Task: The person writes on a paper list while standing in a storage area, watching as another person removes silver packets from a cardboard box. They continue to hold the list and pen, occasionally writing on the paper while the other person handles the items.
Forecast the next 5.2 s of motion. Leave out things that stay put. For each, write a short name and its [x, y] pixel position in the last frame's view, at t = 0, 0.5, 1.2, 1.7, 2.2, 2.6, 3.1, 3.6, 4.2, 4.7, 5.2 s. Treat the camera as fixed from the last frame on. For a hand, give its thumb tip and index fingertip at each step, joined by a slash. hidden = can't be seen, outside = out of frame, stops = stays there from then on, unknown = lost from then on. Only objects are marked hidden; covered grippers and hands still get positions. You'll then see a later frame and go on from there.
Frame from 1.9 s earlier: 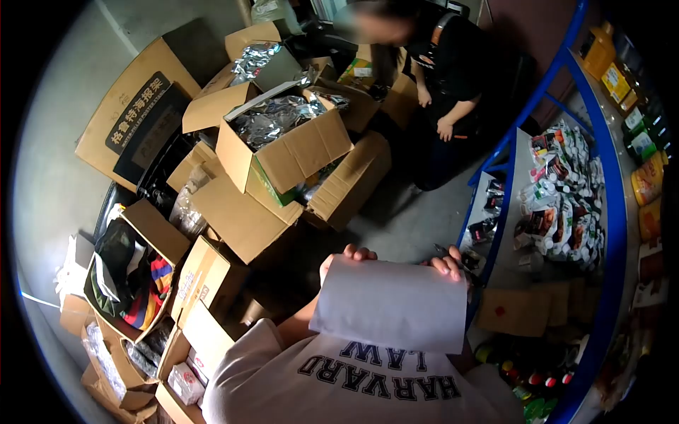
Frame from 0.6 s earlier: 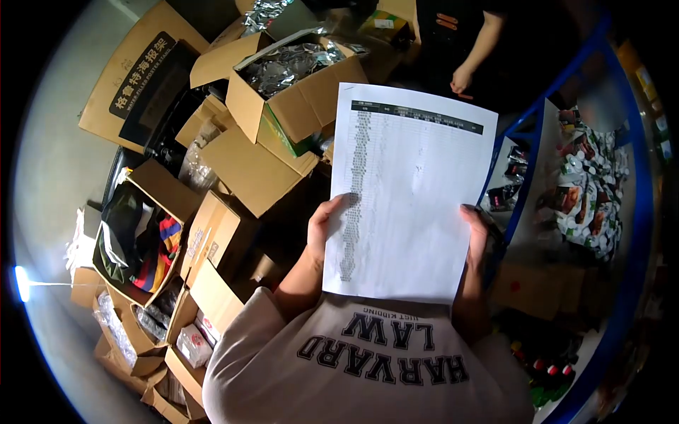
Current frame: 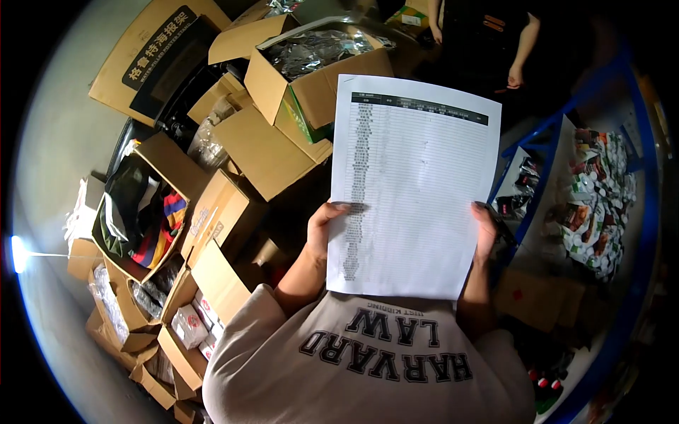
printed paper list: [412, 188] [426, 188] [460, 208] [434, 172] [396, 139] [305, 103] [266, 61] [276, 67] [276, 71] stops
black pen: hidden [518, 248] [534, 270] [581, 230] [556, 205] [426, 116] [315, 45] [316, 53] [317, 57] stops
left hand: [332, 212]/[349, 199] [336, 195]/[364, 187] [368, 195]/[404, 193] [368, 201]/[371, 182] [335, 185]/[338, 173] [259, 140]/[274, 142] [246, 78]/[254, 84] [247, 92]/[258, 95] [253, 98]/[264, 101] [259, 91]/[269, 98] [267, 89]/[272, 96]
right hand: [472, 207]/[457, 192] [492, 219]/[478, 200] [517, 243]/[505, 223] [615, 243]/[587, 238] [571, 196]/[539, 205] [387, 92]/[389, 106] [301, 40]/[308, 47] [304, 46]/[309, 48] [304, 51]/[309, 53] [310, 54]/[314, 55] [312, 48]/[314, 46]

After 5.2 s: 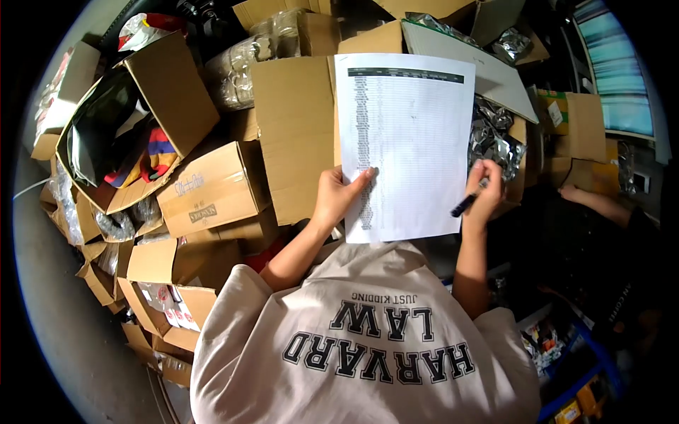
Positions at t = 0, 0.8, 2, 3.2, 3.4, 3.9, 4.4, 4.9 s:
printed paper list: [404, 147] [387, 153] [386, 152] [375, 143] [401, 184] [330, 138] [546, 228] [459, 181]
black pen: [471, 197] [451, 139] [445, 145] [545, 247] [555, 279] [581, 383] [580, 379] [530, 417]
left hand: [373, 171]/[370, 176] [357, 179]/[356, 192] [361, 185]/[356, 198] [306, 225]/[312, 215] [326, 261]/[332, 248] [310, 238]/[316, 211] [500, 288]/[495, 272] [350, 288]/[357, 285]
right hand: [477, 163]/[481, 162] [409, 122]/[423, 147] [413, 132]/[424, 152] [517, 189]/[510, 173] [542, 226]/[536, 199] [578, 361]/[602, 344] [568, 370]/[582, 359] outside

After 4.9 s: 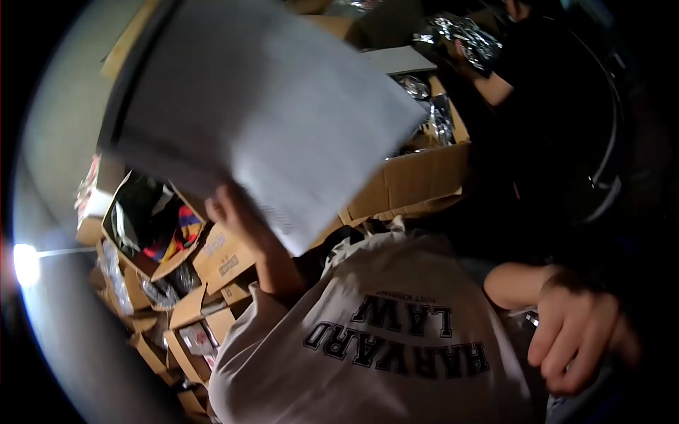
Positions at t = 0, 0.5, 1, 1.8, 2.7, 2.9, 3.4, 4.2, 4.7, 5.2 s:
printed paper list: [249, 111] [204, 123] [211, 136] [241, 151] [320, 175] [327, 185] [269, 185] [272, 168] [284, 154] [286, 122]
black pen: [533, 318] hidden hidden [359, 287] [427, 293] [443, 282] [399, 265] [374, 252] [387, 262] [408, 208]
left hand: [226, 182]/[233, 184] [174, 182]/[185, 185] [177, 185]/[187, 186] [212, 203]/[216, 206] [266, 219]/[271, 239] [275, 227]/[281, 244] [221, 229]/[237, 246] [217, 186]/[229, 199] [225, 171]/[236, 190] [224, 156]/[244, 170]
right hand: [595, 377]/[593, 375] outside outside [338, 258]/[337, 247] [407, 283]/[405, 293] [420, 278]/[414, 292] [371, 257]/[372, 271] [351, 245]/[349, 251] [362, 245]/[354, 252] [384, 192]/[375, 201]

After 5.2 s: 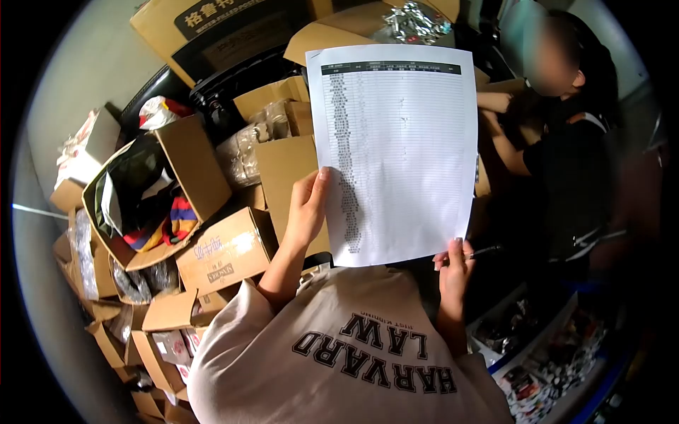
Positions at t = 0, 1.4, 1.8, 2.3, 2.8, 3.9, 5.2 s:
printed paper list: [395, 155] [355, 154] [361, 163] [360, 182] [354, 191] [345, 207] [261, 191]
black pen: [475, 253] [481, 162] [493, 173] [493, 209] [493, 212] [495, 229] [427, 265]
left hand: [324, 168]/[335, 189] [334, 195]/[336, 202] [337, 217]/[338, 218] [332, 239]/[334, 240] [327, 246]/[330, 250] [317, 252]/[319, 253] [241, 238]/[245, 237]
right hand: [458, 238]/[444, 244] [490, 163]/[467, 166] [491, 182]/[475, 190] [463, 221]/[460, 220] [460, 223]/[455, 220] [476, 231]/[473, 240] [438, 271]/[430, 268]

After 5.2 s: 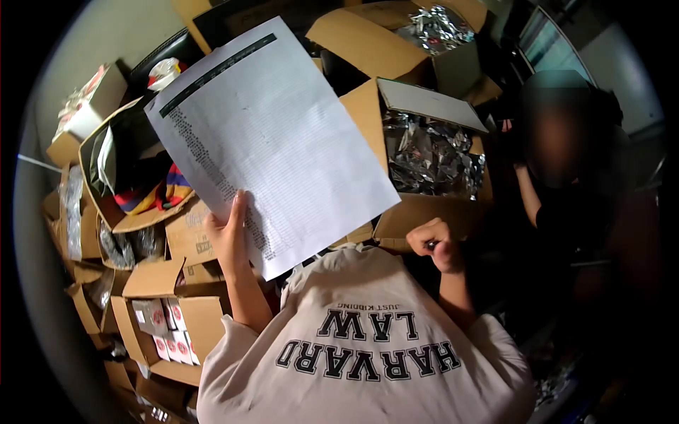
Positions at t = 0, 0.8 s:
printed paper list: [267, 148] [287, 120]
black pen: [432, 245] [394, 282]
left hand: [239, 194]/[243, 194] [250, 152]/[255, 159]
right hand: [446, 249]/[433, 251] [375, 287]/[397, 286]

